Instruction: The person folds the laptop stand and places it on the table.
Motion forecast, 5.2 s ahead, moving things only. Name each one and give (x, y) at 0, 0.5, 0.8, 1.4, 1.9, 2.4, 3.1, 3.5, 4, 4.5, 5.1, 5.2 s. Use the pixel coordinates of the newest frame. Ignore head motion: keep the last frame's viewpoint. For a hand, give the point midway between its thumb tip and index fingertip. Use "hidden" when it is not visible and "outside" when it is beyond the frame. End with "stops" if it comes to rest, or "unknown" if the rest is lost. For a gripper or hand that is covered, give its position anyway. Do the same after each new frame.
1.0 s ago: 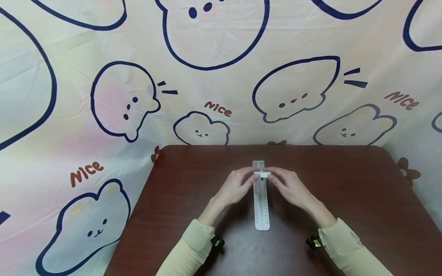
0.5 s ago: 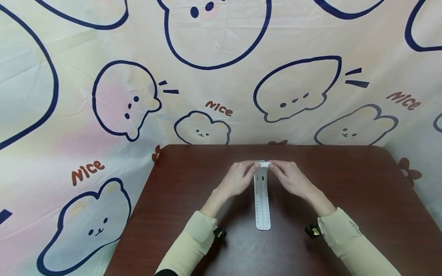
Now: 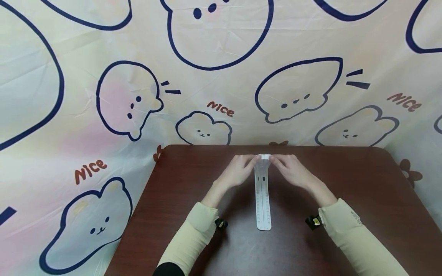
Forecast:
left hand: (256, 158) (256, 154) (257, 152) (256, 148) (255, 148) (255, 149) (245, 160) (251, 176) (253, 180) (253, 180) (253, 177) (253, 176)
right hand: (264, 158) (263, 154) (263, 151) (263, 148) (263, 148) (263, 148) (271, 158) (267, 174) (262, 181) (262, 181) (261, 176) (261, 176)

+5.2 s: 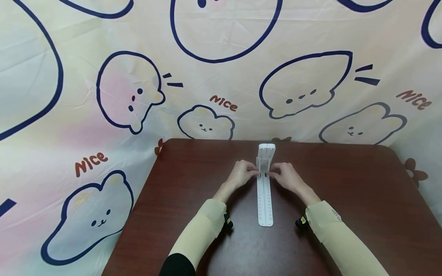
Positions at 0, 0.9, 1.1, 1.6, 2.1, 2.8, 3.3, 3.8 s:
left hand: (255, 173) (254, 167) (254, 166) (254, 166) (247, 154) (257, 152) (259, 161) (259, 172)
right hand: (263, 173) (264, 168) (264, 165) (265, 166) (275, 160) (267, 150) (267, 160) (268, 175)

